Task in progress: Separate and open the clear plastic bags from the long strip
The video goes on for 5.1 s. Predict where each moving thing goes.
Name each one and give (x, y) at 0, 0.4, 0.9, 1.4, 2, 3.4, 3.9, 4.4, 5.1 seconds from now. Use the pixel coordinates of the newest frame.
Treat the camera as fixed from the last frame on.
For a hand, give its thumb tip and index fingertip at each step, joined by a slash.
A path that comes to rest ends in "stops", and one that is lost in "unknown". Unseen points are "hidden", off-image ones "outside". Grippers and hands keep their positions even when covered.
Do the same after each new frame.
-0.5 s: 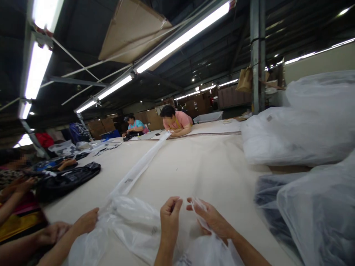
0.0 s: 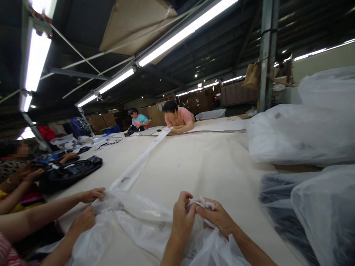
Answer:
long strip of clear plastic bags: (197, 238) (199, 230) (202, 222) (207, 223) (205, 222) hidden (182, 223) (193, 234) (197, 221)
left hand: (194, 206)/(193, 201) (183, 207)/(181, 208) (169, 207)/(166, 211) (179, 215)/(178, 211) (176, 202)/(173, 205) unknown
right hand: (196, 207)/(193, 208) (208, 194)/(207, 197) (225, 183)/(227, 184) unknown

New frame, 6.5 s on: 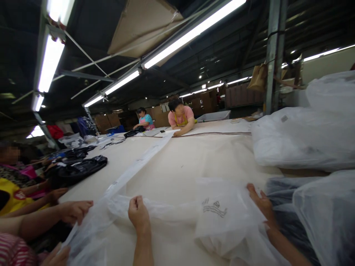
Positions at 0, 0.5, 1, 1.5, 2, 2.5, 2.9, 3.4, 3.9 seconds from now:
long strip of clear plastic bags: (208, 218) (227, 220) (195, 229) (198, 234) (199, 225) (207, 223) stops
left hand: (140, 196)/(142, 198) (133, 196)/(134, 199) (174, 197)/(172, 188) (193, 207)/(191, 190) (172, 204)/(173, 204) (175, 204)/(172, 205) (173, 204)/(171, 209) (171, 201)/(168, 208) (171, 207)/(166, 208)

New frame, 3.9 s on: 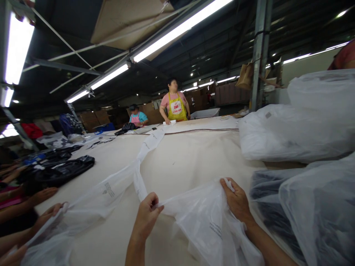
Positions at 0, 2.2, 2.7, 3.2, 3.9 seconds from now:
long strip of clear plastic bags: (200, 218) (189, 234) (187, 209) (188, 214) (190, 221)
left hand: (162, 207)/(156, 209) (172, 194)/(172, 198) (185, 199)/(186, 204) unknown
right hand: (221, 180)/(220, 183) (187, 200)/(183, 202) (183, 207)/(191, 209) unknown

